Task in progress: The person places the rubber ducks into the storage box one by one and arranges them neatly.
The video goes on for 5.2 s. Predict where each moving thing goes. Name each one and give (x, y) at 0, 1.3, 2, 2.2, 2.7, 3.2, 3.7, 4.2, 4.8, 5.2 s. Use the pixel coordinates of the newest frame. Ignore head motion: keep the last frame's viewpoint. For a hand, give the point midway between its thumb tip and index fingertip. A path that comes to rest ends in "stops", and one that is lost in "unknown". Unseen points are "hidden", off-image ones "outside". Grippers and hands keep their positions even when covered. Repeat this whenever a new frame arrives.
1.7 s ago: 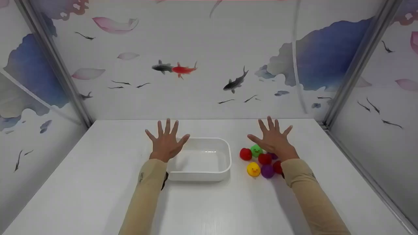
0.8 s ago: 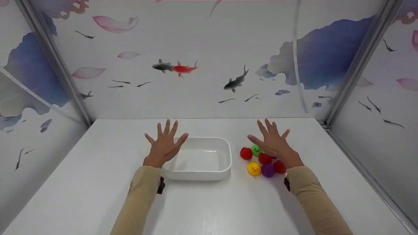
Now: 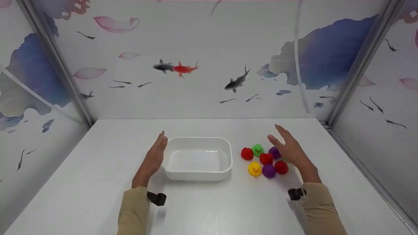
green rubber duck: hidden (289, 156) (289, 156) (289, 156) (288, 151) (282, 142) (268, 141) (252, 141) (232, 138) (220, 137)
left hand: (168, 135) (167, 154) stops
right hand: (274, 131) (293, 149) (291, 154) (291, 153) (290, 148) (284, 139) (270, 138) (254, 139) (234, 137) (222, 136)

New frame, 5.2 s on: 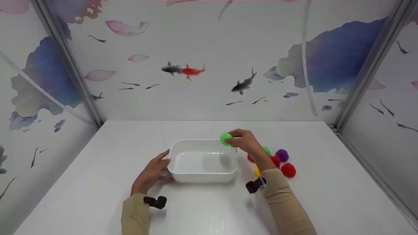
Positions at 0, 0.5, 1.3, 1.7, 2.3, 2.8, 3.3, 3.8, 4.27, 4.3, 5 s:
green rubber duck: (227, 139) (211, 139) (189, 148) (184, 154) stops
right hand: (228, 138) (213, 137) (193, 146) (188, 151) (187, 154) (193, 147) (214, 141) (235, 135) (257, 131) (258, 131) (284, 137)

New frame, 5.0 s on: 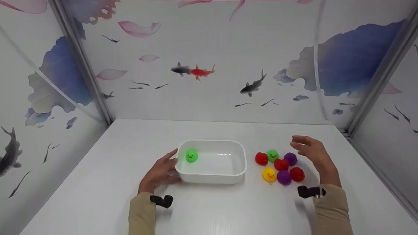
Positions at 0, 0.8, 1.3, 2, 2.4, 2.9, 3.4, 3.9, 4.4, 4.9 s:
purple rubber duck: (290, 159) (290, 159) (290, 159) (291, 151) (283, 142) (270, 140) (248, 141) (229, 138) (218, 142) (212, 149)
right hand: (293, 140) (294, 154) (293, 156) (293, 149) (286, 139) (273, 138) (251, 138) (232, 136) (220, 139) (213, 146)

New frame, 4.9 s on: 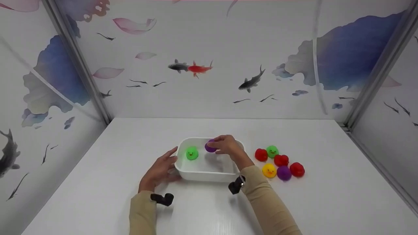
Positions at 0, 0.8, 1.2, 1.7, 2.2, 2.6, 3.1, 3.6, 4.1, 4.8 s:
purple rubber duck: (211, 146) (205, 153) stops
right hand: (213, 143) (207, 152) (206, 152) (208, 149) (216, 148) (236, 145) (254, 141) (265, 141) (283, 144) (285, 155)

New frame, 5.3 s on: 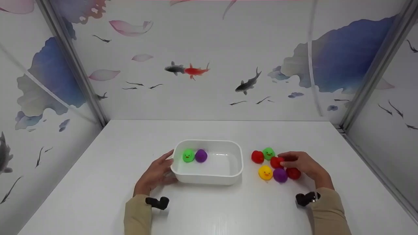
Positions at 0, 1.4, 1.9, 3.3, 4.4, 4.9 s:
red rubber duck: (277, 163) (264, 149) (252, 147) (217, 151) (214, 156) (214, 156)
right hand: (281, 160) (267, 147) (254, 145) (218, 149) (216, 156) (219, 151)

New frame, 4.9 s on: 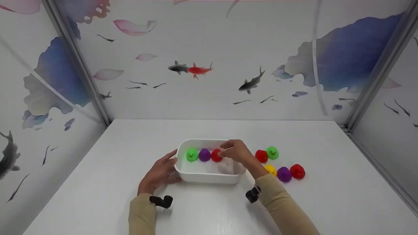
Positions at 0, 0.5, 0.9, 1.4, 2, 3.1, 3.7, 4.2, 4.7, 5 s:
green rubber duck: (272, 153) (272, 153) (272, 153) (272, 153) (272, 153) (273, 152) (273, 152) (266, 144) (253, 145) (245, 144)
right hand: (223, 150) (243, 142) (255, 141) (269, 140) (276, 145) (274, 150) (275, 150) (269, 143) (256, 143) (249, 143)

